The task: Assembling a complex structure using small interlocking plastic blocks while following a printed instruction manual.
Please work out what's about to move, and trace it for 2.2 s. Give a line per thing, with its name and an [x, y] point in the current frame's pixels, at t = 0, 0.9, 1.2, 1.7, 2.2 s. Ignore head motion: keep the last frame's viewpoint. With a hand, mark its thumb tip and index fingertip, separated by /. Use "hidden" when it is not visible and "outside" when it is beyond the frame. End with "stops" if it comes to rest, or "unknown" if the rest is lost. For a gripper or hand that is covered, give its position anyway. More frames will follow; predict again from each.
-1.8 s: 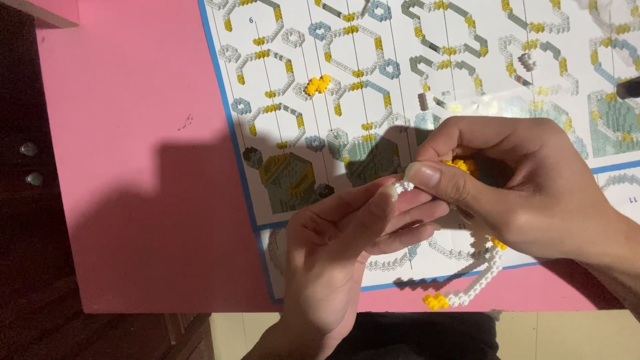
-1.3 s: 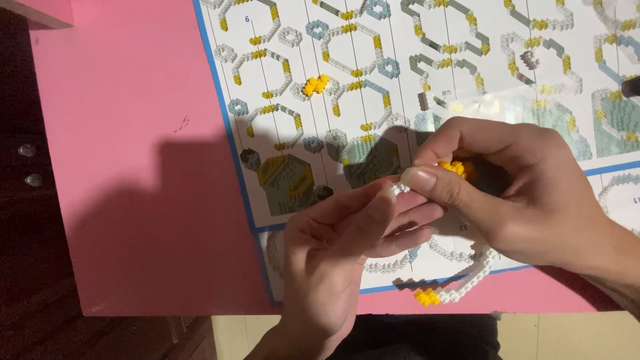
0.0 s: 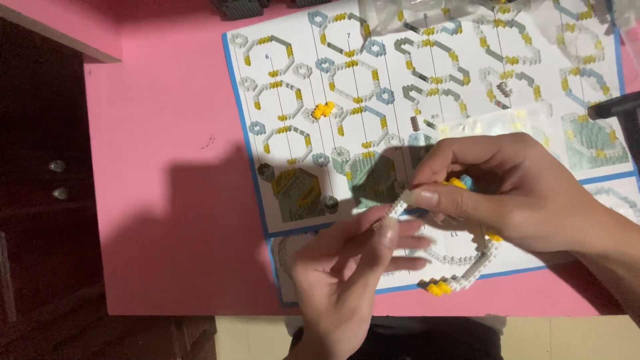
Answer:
curved white, yellow and blue block assembly: [455, 184] [406, 191] [396, 161] [397, 141] [394, 138]
left hand: [387, 232]/[395, 210] [358, 209]/[357, 220] [349, 192]/[334, 174] [328, 167]/[315, 151] [324, 167]/[330, 160]
right hand: [418, 195]/[419, 205] [411, 216]/[394, 199] [419, 182]/[408, 156] [420, 160]/[413, 126] [419, 157]/[418, 117]

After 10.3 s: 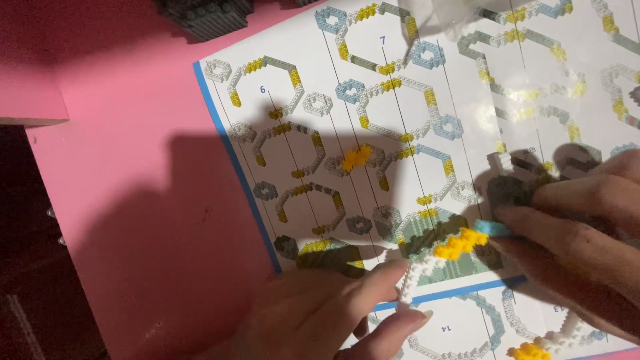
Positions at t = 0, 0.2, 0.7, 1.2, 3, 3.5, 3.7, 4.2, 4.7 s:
curved white, yellow and blue block assembly: [461, 243] [458, 242] [456, 236] [464, 240] [463, 248] [470, 252] [472, 252] [473, 252] [479, 251]
left hand: [418, 314]/[400, 269] [413, 306]/[399, 277] [413, 289]/[406, 282] [406, 305]/[408, 277] [419, 288]/[382, 287] [419, 290]/[382, 288] [423, 307]/[384, 292] [433, 306]/[392, 266] [421, 305]/[400, 251]
right hand: [517, 254]/[504, 208] [514, 250]/[506, 213] [495, 275]/[469, 238] [483, 304]/[444, 249] unknown

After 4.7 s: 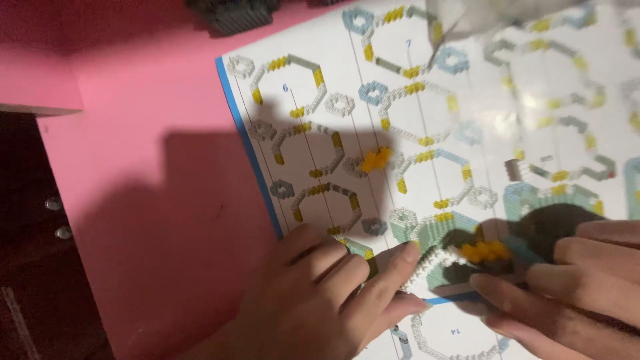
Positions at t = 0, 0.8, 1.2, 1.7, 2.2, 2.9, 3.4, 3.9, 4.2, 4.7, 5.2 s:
left hand: [431, 301]/[414, 247] [427, 306]/[427, 262] [435, 296]/[426, 258] [417, 288]/[420, 253] [425, 298]/[430, 260] [434, 308]/[433, 273] [433, 308]/[432, 270] [427, 305]/[427, 265] [427, 304]/[429, 267] [429, 305]/[432, 266] [425, 305]/[419, 256]
right hand: [501, 329]/[476, 276] outside outside outside outside outside outside outside outside outside unknown

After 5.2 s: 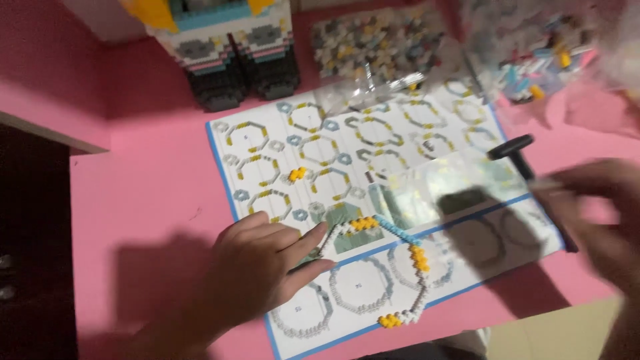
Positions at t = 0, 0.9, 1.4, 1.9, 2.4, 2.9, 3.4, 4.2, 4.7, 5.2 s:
curved white, yellow and blue block assembly: [363, 223] [363, 223] [363, 223] [363, 223] [363, 223] [363, 223] [363, 223] [357, 231] [375, 232] [444, 229]
small white block: hidden hidden hidden [482, 168] [436, 200] [387, 234] [330, 272] [283, 336] [302, 354] [304, 338]
left hand: [332, 267]/[324, 232] [336, 267]/[326, 227] [325, 271]/[323, 228] [338, 271]/[329, 225] [348, 282]/[327, 236] [326, 299]/[361, 292] [327, 270]/[335, 273] [249, 277]/[243, 343] [302, 338]/[322, 349] [298, 331]/[319, 327]

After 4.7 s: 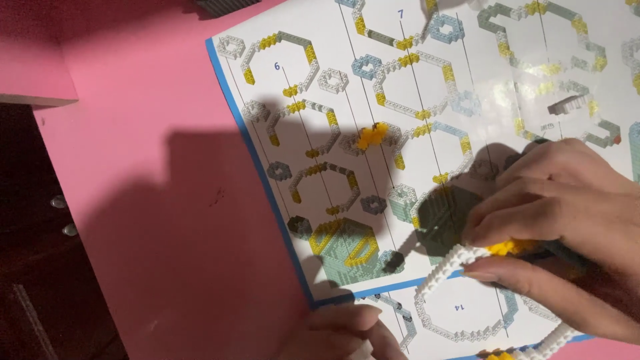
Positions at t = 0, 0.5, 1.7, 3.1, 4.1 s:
curved white, yellow and blue block assembly: [506, 246] [587, 196] [625, 286] outside outside
small white block: [361, 351] [363, 332] [483, 316] [513, 299] [515, 293]
left hand: [360, 328]/[387, 351] [354, 318]/[383, 322] [473, 331]/[480, 297] [498, 309]/[481, 277] [503, 313]/[490, 289]
right hand: [474, 276]/[474, 238] [547, 232]/[516, 208] [548, 302]/[518, 301] [564, 300]/[540, 303] [553, 299]/[531, 299]

